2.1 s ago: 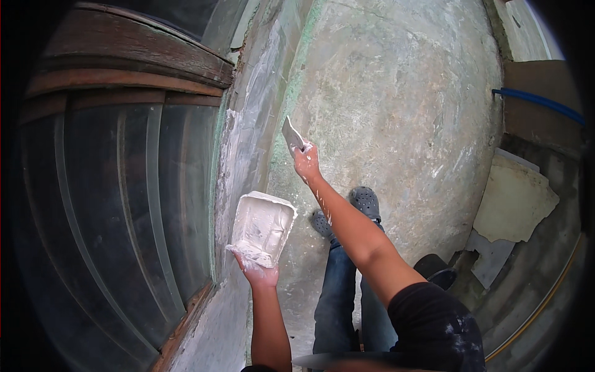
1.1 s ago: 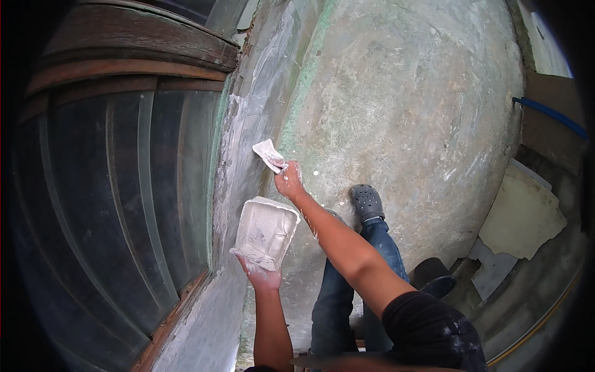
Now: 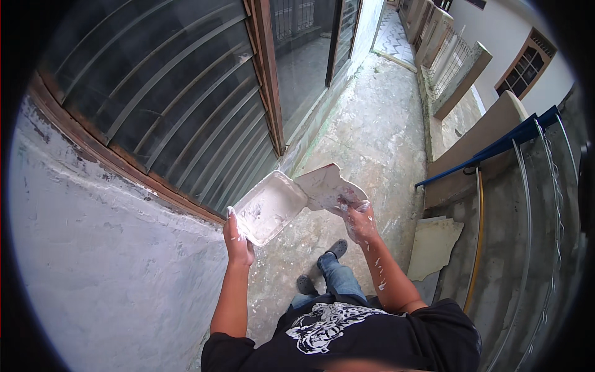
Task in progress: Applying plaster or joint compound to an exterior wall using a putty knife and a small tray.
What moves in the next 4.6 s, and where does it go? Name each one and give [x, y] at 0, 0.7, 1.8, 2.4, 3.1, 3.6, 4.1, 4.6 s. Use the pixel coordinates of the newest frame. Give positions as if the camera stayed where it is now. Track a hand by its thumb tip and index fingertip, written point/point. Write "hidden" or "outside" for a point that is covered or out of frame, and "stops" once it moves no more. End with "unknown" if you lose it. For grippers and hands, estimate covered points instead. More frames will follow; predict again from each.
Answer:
white plastic tray of plaster: [270, 207] [263, 228] [253, 230] [255, 228] [261, 236] [290, 232] [261, 227] [259, 231]
plaster-covered red putty scraper: [326, 188] [346, 214] [331, 229] [302, 206] [349, 194] [342, 189] [322, 223] [351, 197]
left hand: [231, 213]/[244, 209] [215, 238]/[232, 229] [206, 247]/[222, 236] [212, 245]/[228, 233] [213, 248]/[233, 236] [238, 242]/[258, 228] [212, 239]/[232, 221] [208, 235]/[226, 222]
right hand: [340, 204]/[338, 191] [362, 235]/[361, 221] [336, 238]/[327, 226] [323, 229]/[304, 211] [369, 194]/[370, 167] [352, 163]/[336, 164] [329, 197]/[327, 190] [364, 189]/[358, 173]

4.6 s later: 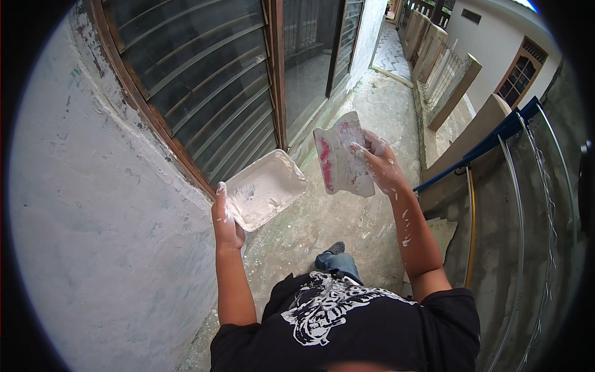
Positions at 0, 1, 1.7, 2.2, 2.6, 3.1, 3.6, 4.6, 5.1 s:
white plastic tray of plaster: [264, 190] [262, 196] [257, 199] [252, 202] [255, 201] [251, 204] [257, 210] [253, 235] [257, 236]
plaster-covered red putty scraper: [343, 156] hidden [295, 187] [294, 199] [308, 199] [333, 191] [337, 186] [276, 208] [276, 212]
left hand: [220, 188]/[236, 181] [223, 183]/[239, 183] [222, 192]/[237, 196] [220, 203]/[234, 201] [219, 202]/[234, 199] [225, 217]/[238, 209] [238, 222]/[248, 217] [239, 236]/[246, 238] [242, 235]/[249, 238]
right hand: [353, 147]/[348, 138] [283, 171]/[286, 170] [289, 180]/[288, 172] [295, 187]/[294, 188] [310, 190]/[307, 190] [338, 185]/[331, 186] [343, 185]/[339, 181] [273, 213]/[276, 214] [277, 218]/[276, 216]

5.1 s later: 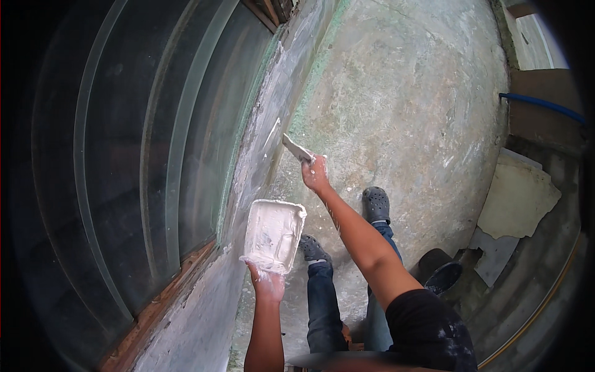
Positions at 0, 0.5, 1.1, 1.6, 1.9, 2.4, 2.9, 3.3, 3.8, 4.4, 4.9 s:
white plastic tray of plaster: [273, 236] [273, 239] [282, 216] [290, 196] [287, 202] [283, 213] [280, 222] [270, 230] hidden hidden hidden
plaster-covered red putty scraper: [297, 149] [273, 167] [313, 138] [288, 159] [311, 118] [277, 156] [305, 131] [281, 168] [299, 130] [285, 173] [270, 184]
left hand: [242, 259]/[258, 240] [243, 260]/[259, 242] [256, 240]/[267, 222] [269, 213]/[281, 198] unknown
right hand: [303, 162]/[301, 155] [283, 183]/[279, 170] [312, 149]/[317, 149] [295, 177]/[293, 167] [316, 131]/[312, 124] [288, 169]/[285, 162] [310, 142]/[308, 137] [282, 179]/[284, 173] [302, 140]/[300, 135] [295, 178]/[294, 173] [283, 196]/[279, 187]

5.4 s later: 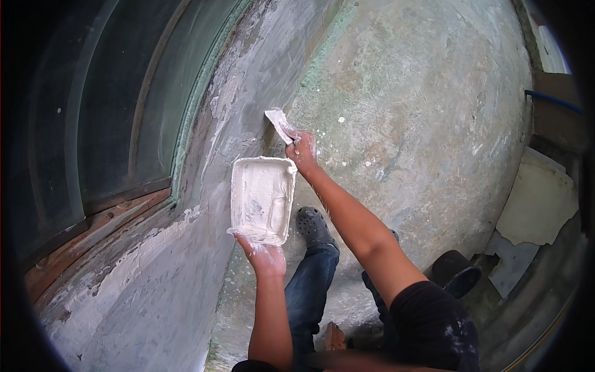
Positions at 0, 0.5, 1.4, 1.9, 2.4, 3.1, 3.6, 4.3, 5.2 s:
white plastic tray of plaster: hidden [261, 202] [254, 260] [244, 250] [232, 256] [229, 250] [231, 258] [261, 260] [245, 270]
plaster-covered red putty scraper: [281, 126] [281, 126] [307, 124] [270, 170] [256, 180] [262, 181] [257, 174] [283, 140] [261, 205]
right hand: [292, 142]/[287, 129] [286, 143]/[287, 136] [309, 134]/[309, 133] [279, 184]/[275, 173] [262, 196]/[261, 185] [275, 192]/[272, 181] [265, 188]/[269, 179] [283, 159]/[287, 155] [274, 210]/[277, 202]

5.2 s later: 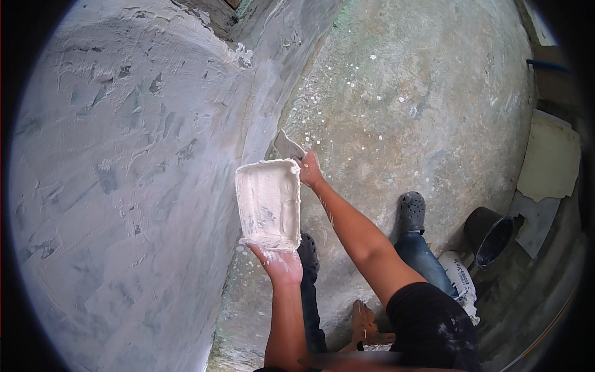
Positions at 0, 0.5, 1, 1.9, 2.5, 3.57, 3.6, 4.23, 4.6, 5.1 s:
white plastic tray of plaster: [279, 201] [267, 211] [265, 203] [275, 205] [283, 206] hidden hidden hidden hidden hidden
plaster-covered red putty scraper: [289, 147] [280, 122] [288, 121] [294, 132] [286, 146] hidden hidden hidden hidden hidden
right hand: [304, 152]/[307, 145] [292, 134]/[290, 127] [292, 142]/[287, 130] [299, 145]/[292, 133] [309, 154]/[297, 143] unknown

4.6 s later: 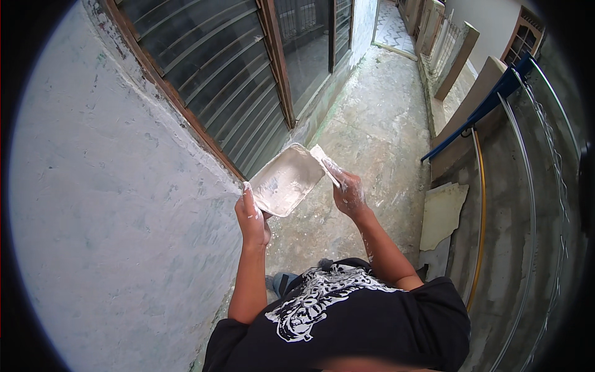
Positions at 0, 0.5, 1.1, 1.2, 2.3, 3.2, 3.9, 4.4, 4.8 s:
white plastic tray of plaster: [286, 179] [275, 177] [289, 182] [288, 183] [277, 198] [260, 179] [260, 185] [245, 184] [246, 197]
plaster-covered red putty scraper: [326, 165] [340, 168] [337, 169] [334, 172] hidden [310, 147] [300, 180] [283, 182] [290, 177]
left hand: [247, 187]/[263, 187] [235, 187]/[250, 181] [250, 190]/[267, 187] [249, 190]/[266, 186] [237, 193]/[252, 196] [218, 181]/[234, 184] [221, 178]/[238, 187] [214, 187]/[228, 188] [212, 202]/[225, 201]
right hand: [341, 185]/[327, 163] [349, 177]/[346, 161] [347, 170]/[347, 145] [345, 173]/[345, 148] [296, 173]/[274, 165] [289, 161]/[281, 156] [294, 172]/[293, 163] [284, 173]/[278, 170] [295, 168]/[287, 167]

